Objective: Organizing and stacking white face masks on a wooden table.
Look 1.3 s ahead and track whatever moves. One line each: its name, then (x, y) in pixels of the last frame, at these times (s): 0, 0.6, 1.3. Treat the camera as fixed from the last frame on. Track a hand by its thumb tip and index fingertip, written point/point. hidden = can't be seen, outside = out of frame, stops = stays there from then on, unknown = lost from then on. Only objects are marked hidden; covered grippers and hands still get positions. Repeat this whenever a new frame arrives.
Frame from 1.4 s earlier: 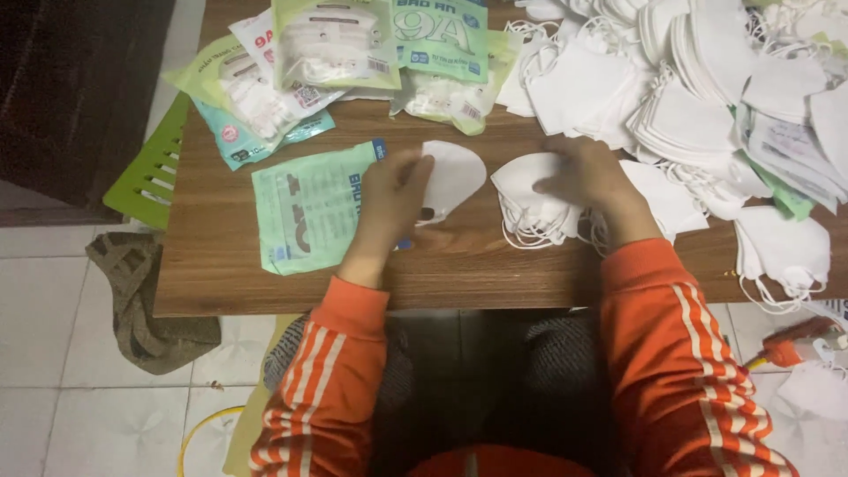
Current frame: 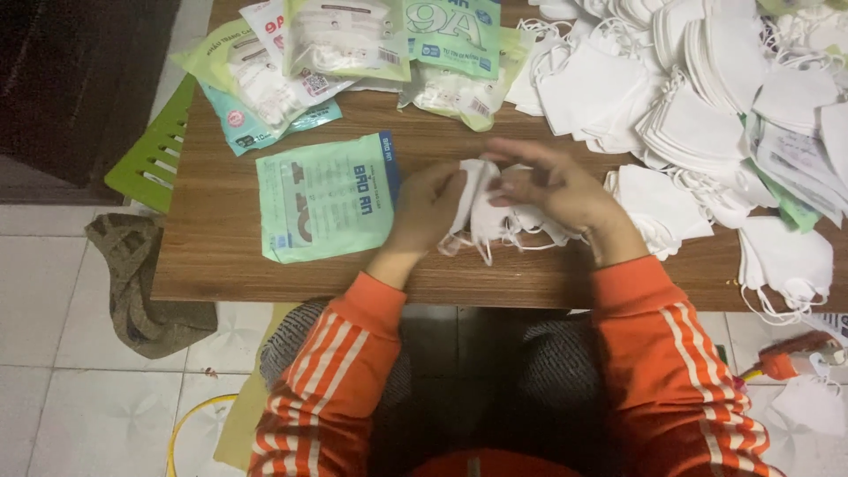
small stack of white face masks: (473, 201) (483, 207) (491, 214)
left hand: (465, 172)/(471, 169) (466, 160)/(467, 152) (468, 166)/(484, 164)
right hand: (503, 194)/(493, 146) (485, 178)/(493, 159) (492, 180)/(499, 163)

